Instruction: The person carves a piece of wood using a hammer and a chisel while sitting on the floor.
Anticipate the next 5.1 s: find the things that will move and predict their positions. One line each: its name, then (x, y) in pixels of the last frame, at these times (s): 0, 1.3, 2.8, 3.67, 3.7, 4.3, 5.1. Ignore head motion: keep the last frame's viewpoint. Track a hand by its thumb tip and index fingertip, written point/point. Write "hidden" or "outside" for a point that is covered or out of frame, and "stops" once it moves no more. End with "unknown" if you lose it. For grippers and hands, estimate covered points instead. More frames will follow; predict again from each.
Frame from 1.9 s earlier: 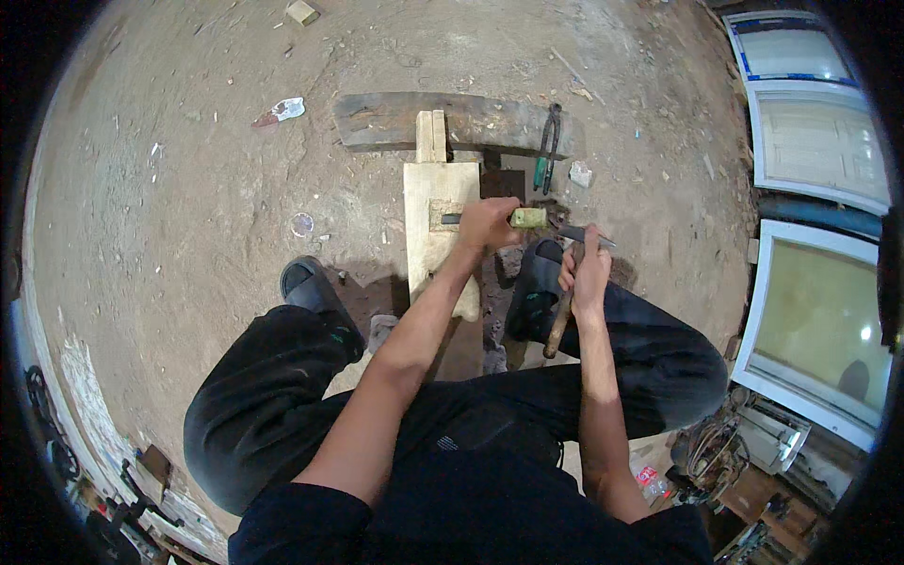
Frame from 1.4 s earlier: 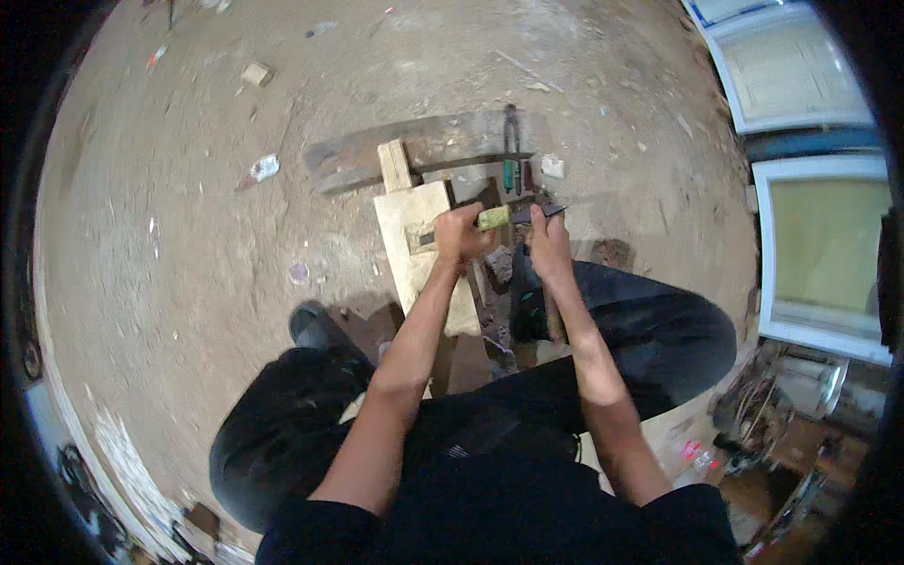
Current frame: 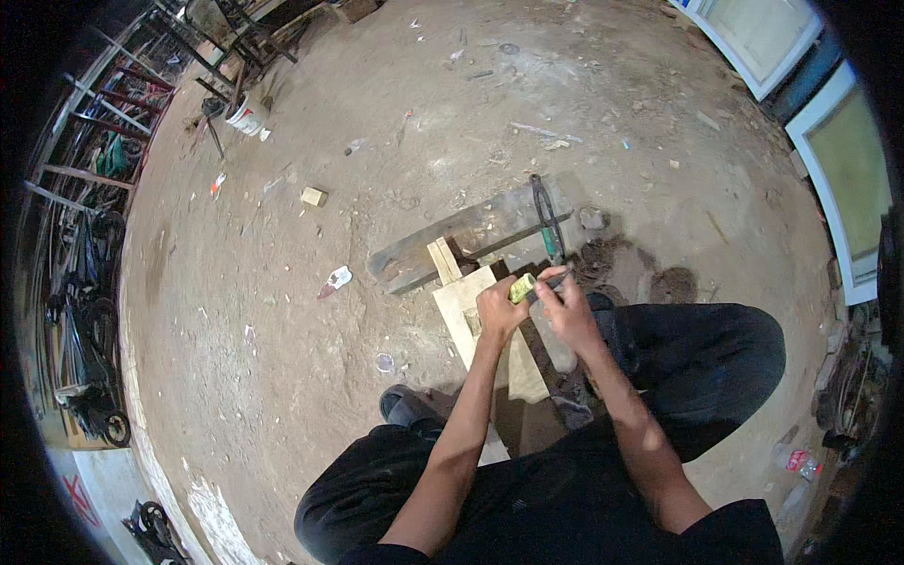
hammer with wooden handle: (565, 302) (584, 323) (580, 328) (570, 330) (570, 329) (565, 315) (567, 327)
left hand: (525, 291)/(518, 281) (538, 293)/(528, 294) (538, 303)/(532, 294) (527, 301)/(518, 299) stops
right hand: (541, 286)/(545, 280) (573, 263)/(578, 279) (584, 263)/(579, 289) (547, 282)/(552, 290) (547, 283)/(552, 291) (548, 292)/(562, 285) (553, 283)/(565, 282)

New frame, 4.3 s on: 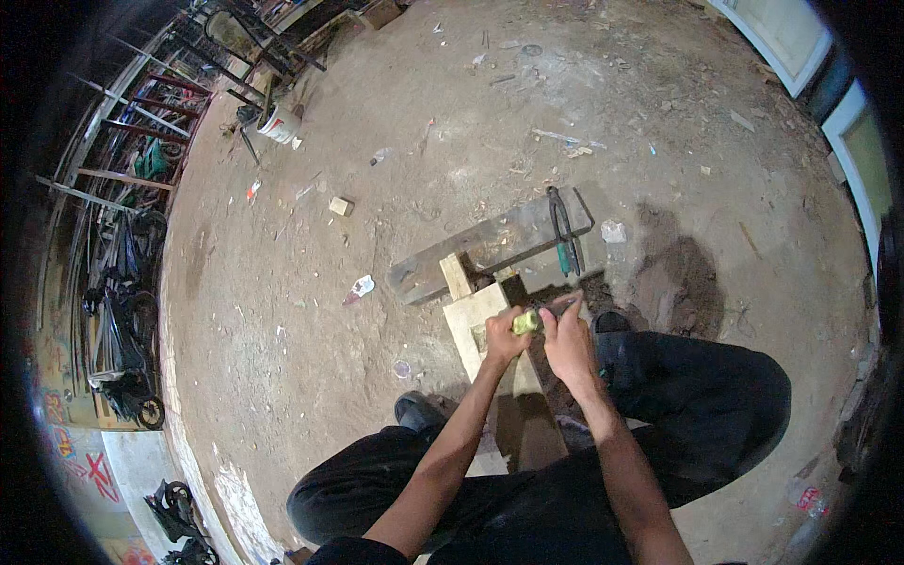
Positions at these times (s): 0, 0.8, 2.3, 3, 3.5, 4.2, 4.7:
chisel with yellow-green handle: (520, 325) (522, 324) (554, 317) (546, 319) (547, 318) (549, 315) (555, 307)
hammer with wooden handle: (568, 339) (568, 351) (604, 350) (592, 354) stops
left hand: (528, 325)/(521, 320) (534, 327)/(527, 319) (563, 325)/(555, 308) (558, 325)/(549, 307) (553, 319)/(547, 308) (554, 321)/(548, 302) (559, 318)/(556, 300)
right hand: (550, 314)/(567, 306) (556, 305)/(572, 304) (594, 293)/(602, 309) (587, 296)/(594, 318) (579, 303)/(589, 323) (576, 301)/(587, 323) (581, 298)/(590, 312)

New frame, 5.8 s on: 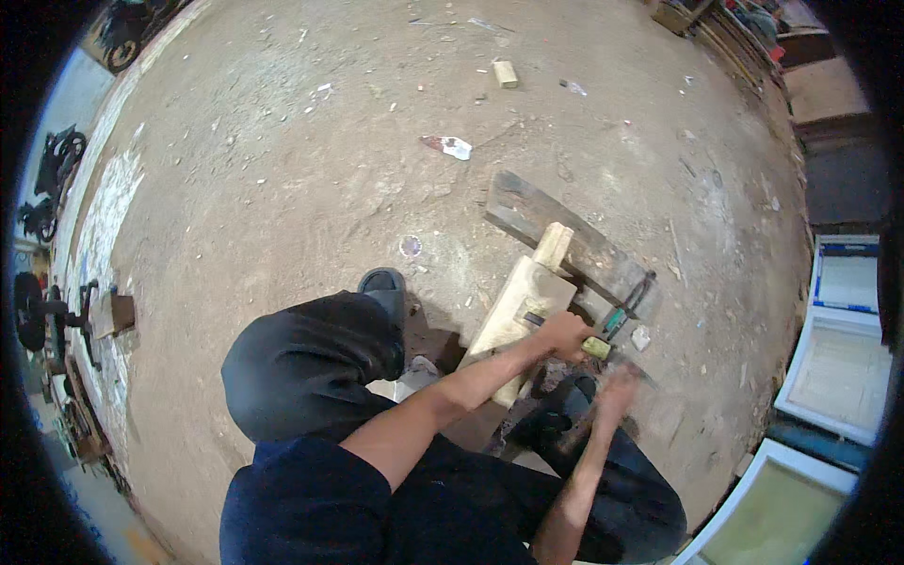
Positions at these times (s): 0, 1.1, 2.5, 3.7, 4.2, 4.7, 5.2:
hammer with wooden handle: (600, 403) (604, 399) (619, 409) (604, 403) (614, 407) (585, 405) (588, 406)
right hand: (644, 371)/(627, 382) (644, 361)/(626, 372) (667, 380)/(655, 382) (650, 382)/(635, 387) (642, 374)/(628, 390) (620, 367)/(606, 380) (615, 363)/(603, 382)

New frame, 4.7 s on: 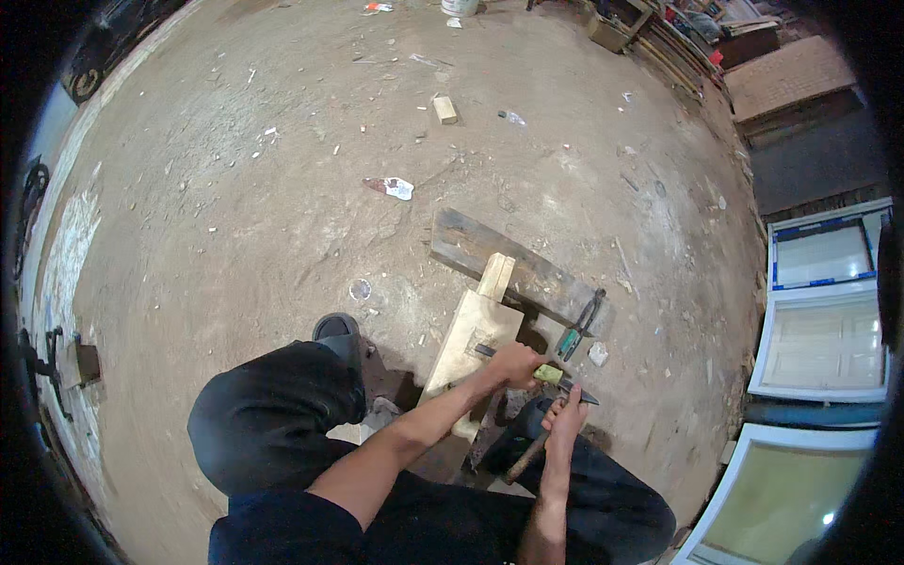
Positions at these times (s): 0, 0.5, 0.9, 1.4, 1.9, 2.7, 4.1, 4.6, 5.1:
hammer with wooden handle: (551, 427) (554, 428) (545, 426) (557, 427) (544, 425) (543, 423) (558, 425) (537, 420) (580, 422)
right hand: (582, 386)/(569, 400) (576, 383)/(565, 403) (573, 384)/(559, 404) (580, 386)/(569, 400) (575, 384)/(563, 399) (573, 381)/(560, 398) (584, 380)/(571, 390) (552, 380)/(550, 386) (629, 395)/(615, 394)

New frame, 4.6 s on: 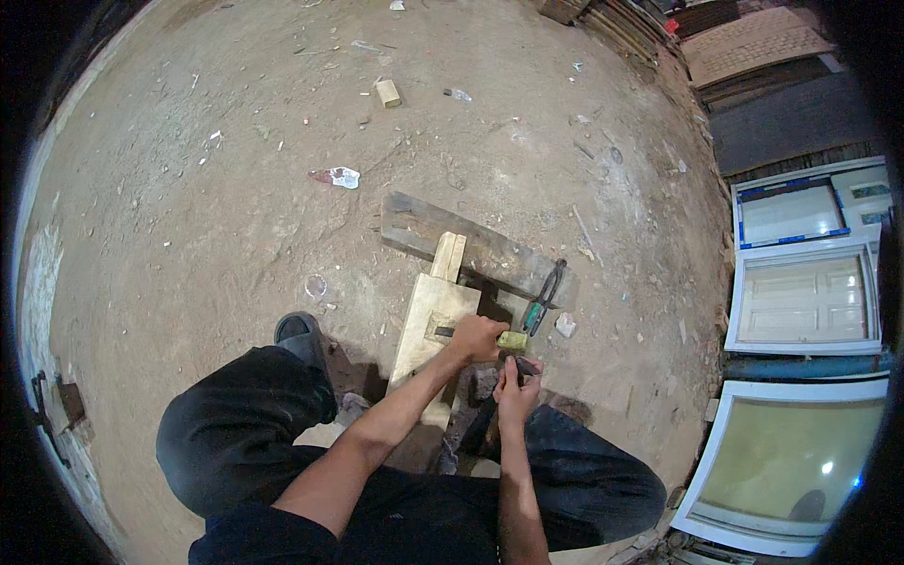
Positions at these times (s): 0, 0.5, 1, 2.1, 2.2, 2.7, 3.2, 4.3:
hammer with wooden handle: (507, 400) (551, 397) (516, 401) (535, 393) (540, 399) (499, 398) (535, 399) (526, 397)
right hand: (517, 357)/(516, 363) (598, 365)/(584, 365) (531, 352)/(523, 361) (571, 350)/(557, 362) (565, 347)/(551, 365) (487, 370)/(494, 372) (547, 348)/(546, 358) (546, 349)/(542, 361)

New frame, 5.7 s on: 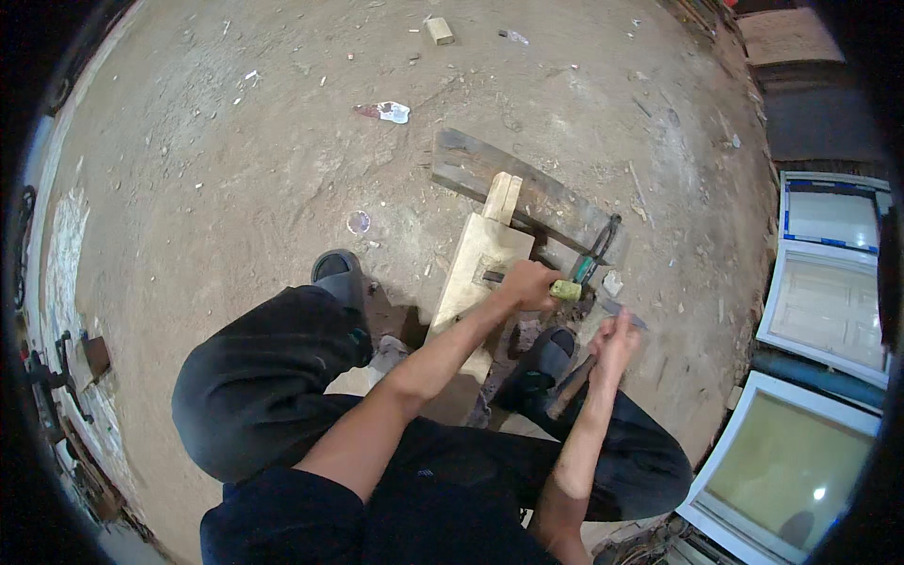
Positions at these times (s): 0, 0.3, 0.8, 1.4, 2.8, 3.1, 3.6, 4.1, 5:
chisel with yellow-green handle: (555, 288) (556, 289) (555, 288) (562, 279) (528, 207) (518, 206) (538, 224) (537, 219) (526, 218)
hammer with wooden handle: (593, 357) (577, 351) (599, 355) (567, 355) (563, 355) (561, 356) (622, 296) (580, 220) (651, 245)
left hand: (557, 302)/(556, 284) (554, 301)/(558, 284) (557, 300)/(553, 283) (560, 292)/(556, 278) (557, 210)/(539, 221) (543, 209)/(531, 220) (553, 232)/(542, 234) (551, 223)/(542, 226) (546, 224)/(533, 231)
right hand: (628, 315)/(615, 322) (609, 300)/(598, 318) (648, 314)/(634, 321) (596, 305)/(588, 319) (601, 308)/(586, 323) (596, 306)/(582, 319) (644, 226)/(630, 258) (575, 175)/(600, 166) (628, 221)/(643, 220)

